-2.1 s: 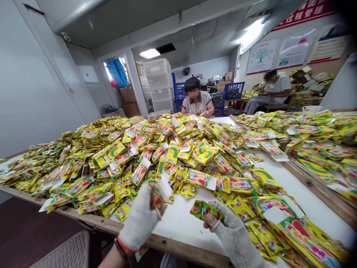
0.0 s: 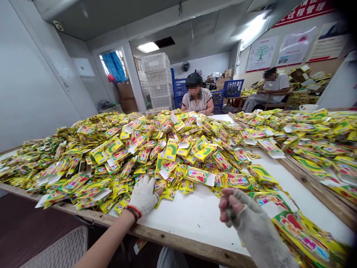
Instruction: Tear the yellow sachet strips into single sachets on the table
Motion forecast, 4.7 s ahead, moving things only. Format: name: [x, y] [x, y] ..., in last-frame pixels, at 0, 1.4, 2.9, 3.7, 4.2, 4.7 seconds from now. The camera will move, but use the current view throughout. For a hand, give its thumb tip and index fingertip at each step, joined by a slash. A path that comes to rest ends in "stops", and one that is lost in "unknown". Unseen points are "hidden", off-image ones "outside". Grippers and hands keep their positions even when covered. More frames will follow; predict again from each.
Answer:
small yellow printed carton: [200, 176] [200, 176] [205, 216] [213, 220] [210, 215] [230, 165]
yellow sachet bunch: hidden [207, 218] [224, 212] hidden hidden hidden
left hand: [161, 189]/[156, 182] [191, 202]/[189, 194] [201, 229]/[200, 204] [196, 225]/[203, 203] [205, 222]/[201, 199] [177, 192]/[175, 199]
right hand: [229, 193]/[222, 192] [207, 214]/[212, 216] [223, 201]/[222, 203] [226, 210]/[221, 213] [215, 214]/[212, 221] [249, 181]/[247, 182]

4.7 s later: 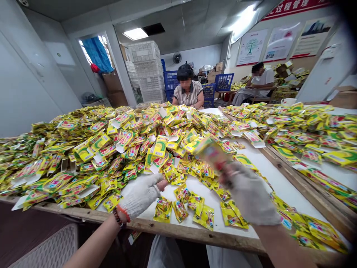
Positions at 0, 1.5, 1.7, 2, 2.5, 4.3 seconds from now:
small yellow printed carton: [161, 146] [161, 146] [161, 146] [159, 145] [169, 181] hidden
left hand: [166, 184]/[164, 190] [186, 191]/[179, 195] [166, 161]/[163, 161] [161, 151]/[158, 147] [163, 192]/[163, 179] [136, 173]/[135, 165]
right hand: [231, 169]/[230, 170] [186, 196]/[187, 196] unknown

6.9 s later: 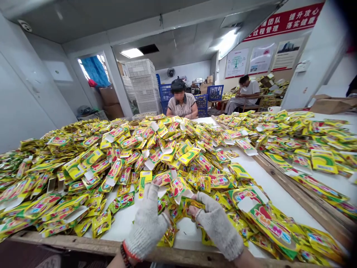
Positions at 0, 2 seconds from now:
right hand: [187, 207]/[187, 204] [238, 173]/[232, 182]

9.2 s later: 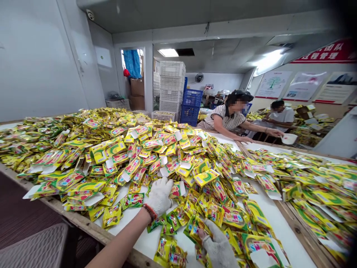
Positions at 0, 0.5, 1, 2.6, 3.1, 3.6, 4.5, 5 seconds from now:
small yellow printed carton: [175, 191] [177, 231] [185, 239] hidden hidden hidden hidden hidden
yellow sachet bunch: hidden hidden hidden [191, 212] [183, 226] [181, 225] [192, 218] [190, 228]
small yellow printed carton: hidden hidden hidden hidden hidden hidden [168, 220] [174, 226]
left hand: [171, 200]/[174, 185] [170, 243]/[176, 224] [174, 253]/[181, 226] [157, 218]/[156, 214] [175, 219]/[171, 224] [163, 196]/[160, 192] [158, 228]/[175, 205] [165, 240]/[173, 220]

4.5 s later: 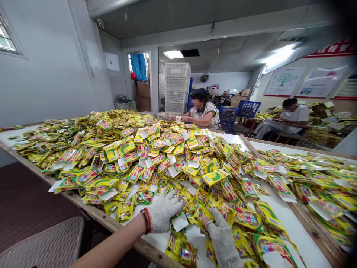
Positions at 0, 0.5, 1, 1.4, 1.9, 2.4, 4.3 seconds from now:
yellow sachet bunch: [202, 217] [200, 227] [200, 223] hidden hidden hidden hidden
small yellow printed carton: [177, 218] [183, 224] [188, 226] [192, 234] [197, 228] hidden hidden
left hand: [168, 225]/[184, 203] [176, 237]/[182, 218] [180, 238]/[187, 213] [181, 244]/[189, 218] [192, 236]/[193, 218] [164, 192]/[164, 189] [168, 222]/[169, 204]
right hand: [203, 213]/[204, 208] [198, 226]/[195, 222] [202, 227]/[208, 239] [201, 231]/[201, 238] unknown

